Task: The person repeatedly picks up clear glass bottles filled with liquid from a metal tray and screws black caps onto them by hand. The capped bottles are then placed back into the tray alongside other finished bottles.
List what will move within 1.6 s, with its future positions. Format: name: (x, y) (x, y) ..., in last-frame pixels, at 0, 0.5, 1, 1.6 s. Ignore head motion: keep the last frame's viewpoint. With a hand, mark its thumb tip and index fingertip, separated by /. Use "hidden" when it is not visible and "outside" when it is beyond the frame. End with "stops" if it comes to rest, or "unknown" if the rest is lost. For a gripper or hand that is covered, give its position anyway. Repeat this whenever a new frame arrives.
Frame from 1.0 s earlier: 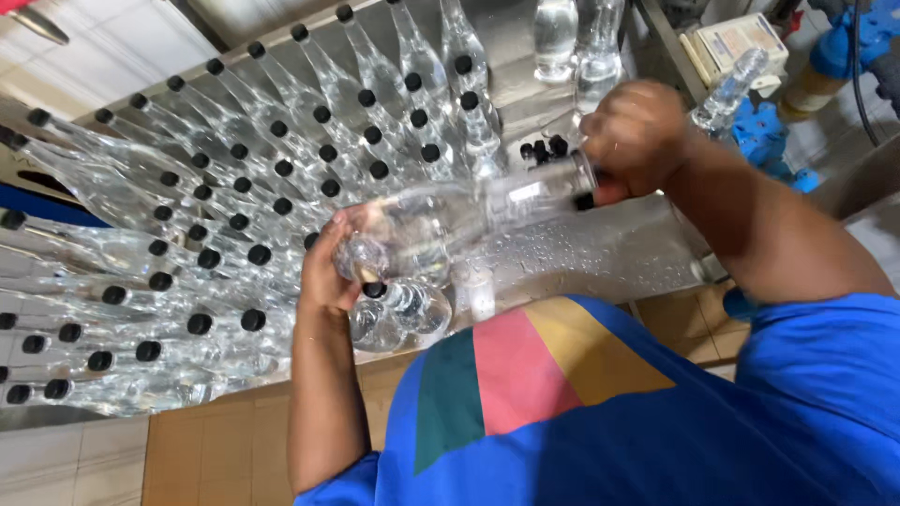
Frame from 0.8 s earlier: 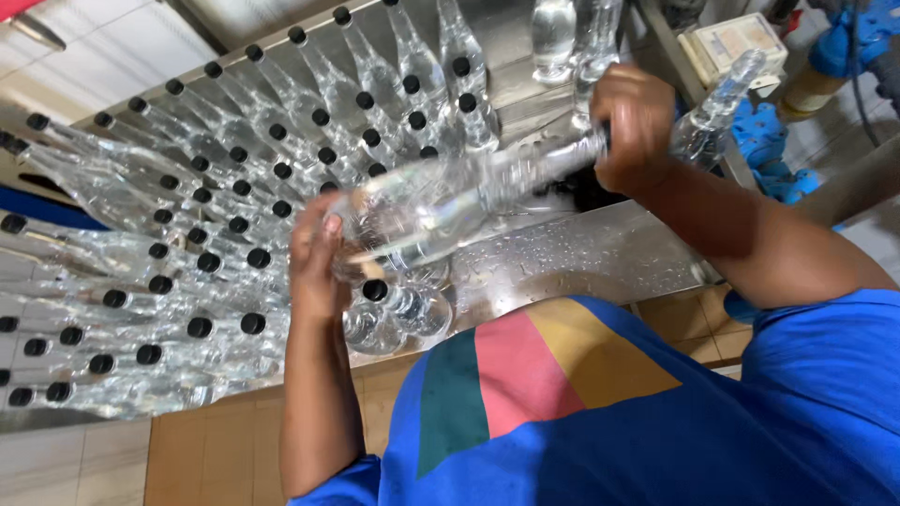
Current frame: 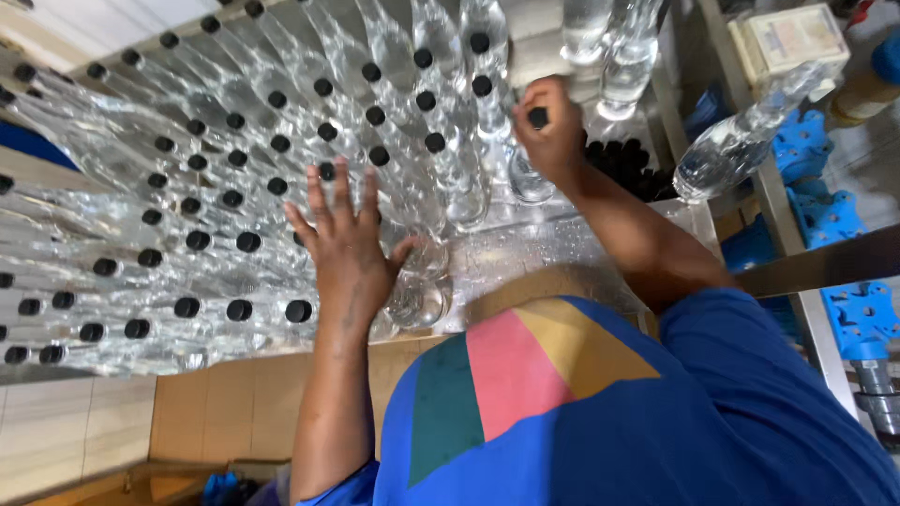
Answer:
clear glass bottle with black cap: (532, 157) (508, 186) stops
left hand: (423, 247)/(375, 176) (429, 260)/(383, 204) (431, 262)/(389, 207) (435, 262)/(404, 205)
right hand: (519, 103)/(525, 101) (525, 122)/(521, 133) (584, 147)/(583, 138) (769, 87)/(814, 49)

